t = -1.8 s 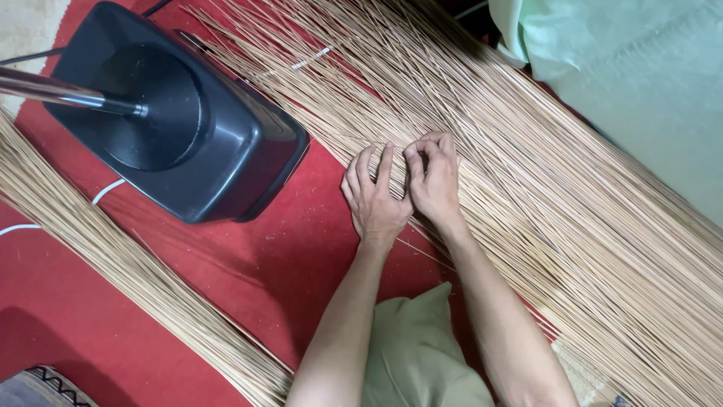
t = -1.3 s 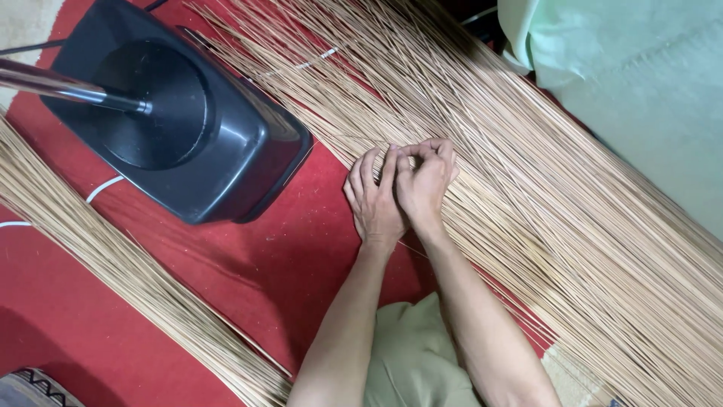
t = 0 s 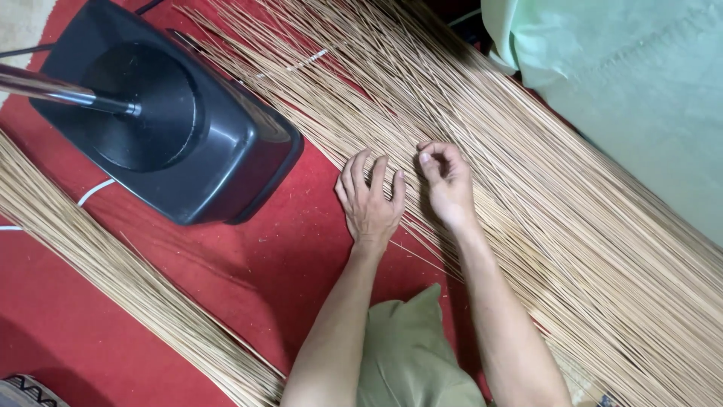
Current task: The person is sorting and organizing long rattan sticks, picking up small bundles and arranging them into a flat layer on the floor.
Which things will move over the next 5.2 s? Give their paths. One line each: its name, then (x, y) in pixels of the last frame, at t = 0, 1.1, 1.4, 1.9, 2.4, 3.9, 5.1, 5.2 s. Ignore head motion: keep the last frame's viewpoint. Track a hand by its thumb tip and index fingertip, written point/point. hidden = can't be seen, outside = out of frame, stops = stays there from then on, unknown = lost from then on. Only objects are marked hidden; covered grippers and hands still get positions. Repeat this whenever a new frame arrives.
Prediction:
left hand: (400, 170)/(387, 156) (400, 170)/(388, 158) (399, 171)/(389, 158) (398, 173)/(393, 156) (395, 168)/(394, 164) (353, 200)/(359, 195) (361, 277)/(365, 259) (384, 260)/(359, 271)
right hand: (422, 158)/(421, 156) (459, 129)/(453, 132) (464, 159)/(464, 158) (407, 220)/(408, 220) (398, 224)/(404, 221) (401, 167)/(405, 163) (472, 295)/(469, 283) (506, 315)/(503, 303)

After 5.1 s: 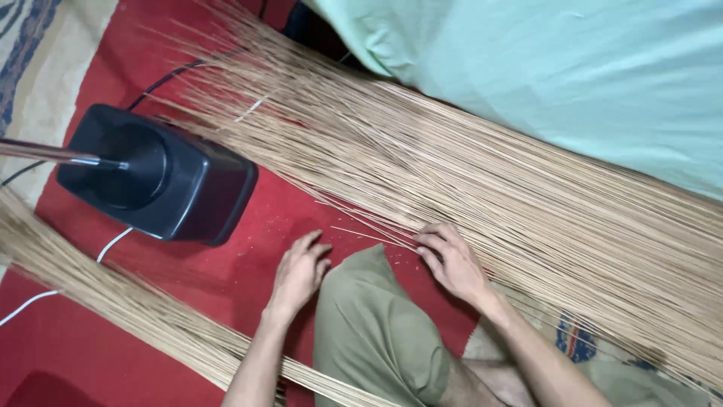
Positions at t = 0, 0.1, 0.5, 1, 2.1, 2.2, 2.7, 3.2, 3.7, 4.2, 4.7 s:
large flat pile of rattan sticks: (514, 209) (514, 209) (490, 199) (514, 197) (494, 192) (495, 192) (498, 200) (501, 205) (505, 207) (500, 201) (500, 201)
left hand: (328, 264)/(329, 250) (336, 240)/(320, 256) (460, 266)/(478, 215) (491, 252)/(505, 216) (480, 189)/(474, 152) (488, 191)/(480, 150) (494, 197)/(479, 147) (483, 213)/(465, 167) (484, 202)/(476, 150) (475, 197)/(476, 188) (475, 187)/(477, 183)
right hand: (420, 252)/(415, 242) (457, 262)/(451, 253) (540, 318)/(581, 259) (569, 297)/(594, 256) (557, 237)/(594, 211) (559, 231)/(596, 206) (562, 231)/(603, 206) (546, 253)/(588, 226) (554, 234)/(603, 204) (581, 245)/(580, 239) (596, 252)/(595, 249)

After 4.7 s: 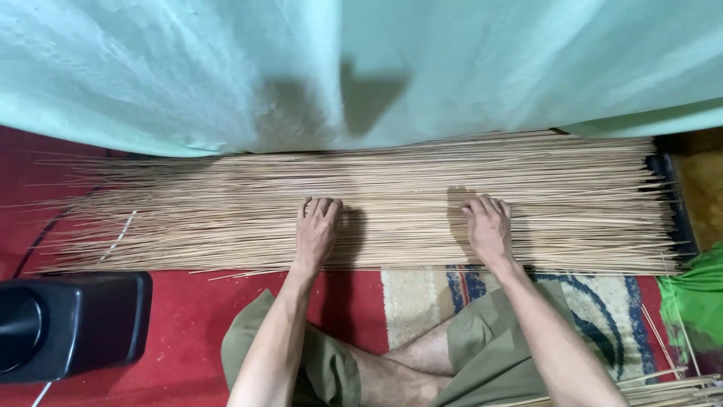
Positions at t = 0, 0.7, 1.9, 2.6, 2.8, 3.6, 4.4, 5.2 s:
single thin rattan stick: (395, 203) (387, 347) hidden hidden hidden hidden hidden hidden
single thin rattan stick: hidden hidden hidden (402, 209) (397, 206) (383, 366) hidden hidden
left hand: (338, 209)/(339, 205) (321, 357)/(322, 352) (350, 302)/(348, 299) (346, 217)/(345, 210) (352, 211)/(350, 203) (313, 395)/(315, 378) outside (339, 254)/(341, 251)
right hand: (464, 210)/(462, 208) (501, 342)/(497, 337) (459, 287)/(457, 268) (457, 214)/(458, 211) (460, 209)/(459, 207) (471, 355)/(467, 350) outside (457, 240)/(455, 236)

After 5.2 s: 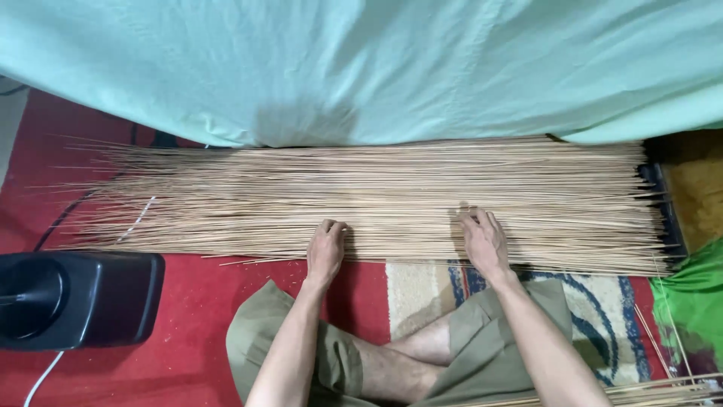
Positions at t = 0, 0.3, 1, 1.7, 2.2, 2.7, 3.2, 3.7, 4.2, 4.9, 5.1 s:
single thin rattan stick: hidden (372, 219) (351, 262) (386, 406) (381, 383) (380, 385) hidden hidden hidden hidden hidden
single thin rattan stick: hidden hidden hidden hidden hidden hidden hidden hidden (382, 203) (374, 222) (373, 265)
left hand: (345, 232)/(347, 230) (346, 224)/(347, 223) (340, 264)/(344, 262) outside outside/(337, 401) outside/(346, 368) outside/(343, 404) (369, 262)/(368, 255) (365, 209)/(365, 203) (367, 225)/(365, 224) (368, 268)/(366, 267)
right hand: (461, 223)/(458, 220) (458, 218)/(457, 217) (487, 250)/(477, 245) (511, 401)/(502, 387) outside/(504, 399) (449, 405)/(446, 378) outside/(436, 403) (458, 254)/(455, 249) (460, 212)/(461, 210) (470, 222)/(467, 220) (479, 254)/(475, 250)

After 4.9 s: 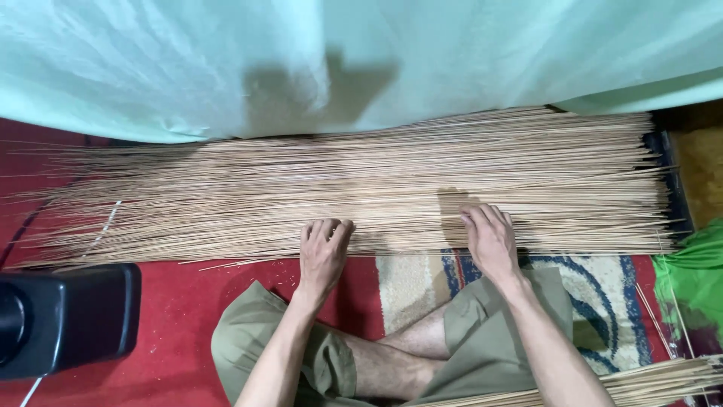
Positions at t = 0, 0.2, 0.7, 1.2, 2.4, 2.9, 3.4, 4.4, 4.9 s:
single thin rattan stick: (361, 223) (361, 270) (399, 397) hidden hidden hidden hidden hidden hidden
single thin rattan stick: hidden hidden hidden hidden hidden (381, 224) (378, 240) outside hidden
left hand: (353, 227)/(351, 226) (355, 275)/(353, 273) outside/(336, 405) outside (349, 228)/(347, 224) (348, 233)/(348, 229) (353, 249)/(351, 240) outside (361, 353)/(354, 330)
right hand: (462, 217)/(458, 214) (472, 252)/(467, 248) (501, 389)/(491, 380) outside/(484, 406) (445, 228)/(445, 225) (444, 227)/(445, 226) (457, 242)/(455, 240) outside (470, 331)/(470, 328)

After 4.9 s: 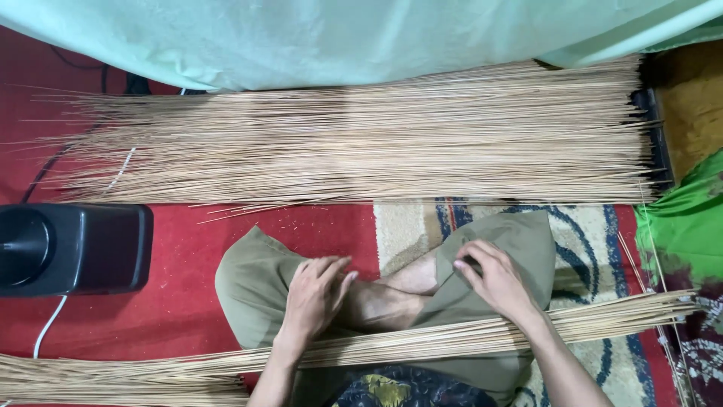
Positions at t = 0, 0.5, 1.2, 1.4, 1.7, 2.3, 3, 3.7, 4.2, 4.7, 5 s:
single thin rattan stick: hidden (411, 183) (411, 188) (405, 197) (389, 251) hidden hidden hidden hidden hidden hidden
single thin rattan stick: hidden hidden hidden hidden hidden hidden hidden (387, 160) (391, 156) (382, 226) (367, 298)
left hand: (354, 276)/(348, 256) (349, 198)/(350, 190) (351, 198)/(351, 200) (347, 205)/(347, 203) (330, 274)/(325, 259) (334, 355)/(328, 334) (340, 225)/(338, 219) (339, 168)/(339, 162) (339, 166)/(339, 151) (340, 230)/(340, 226) (331, 310)/(335, 298)
right hand: (458, 264)/(458, 262) (455, 186)/(454, 178) (449, 183)/(450, 183) (455, 190)/(452, 189) (472, 241)/(469, 232) (479, 335)/(475, 326) (453, 209)/(450, 205) (444, 164)/(444, 161) (447, 163)/(444, 165) (483, 224)/(467, 221) (493, 296)/(478, 285)

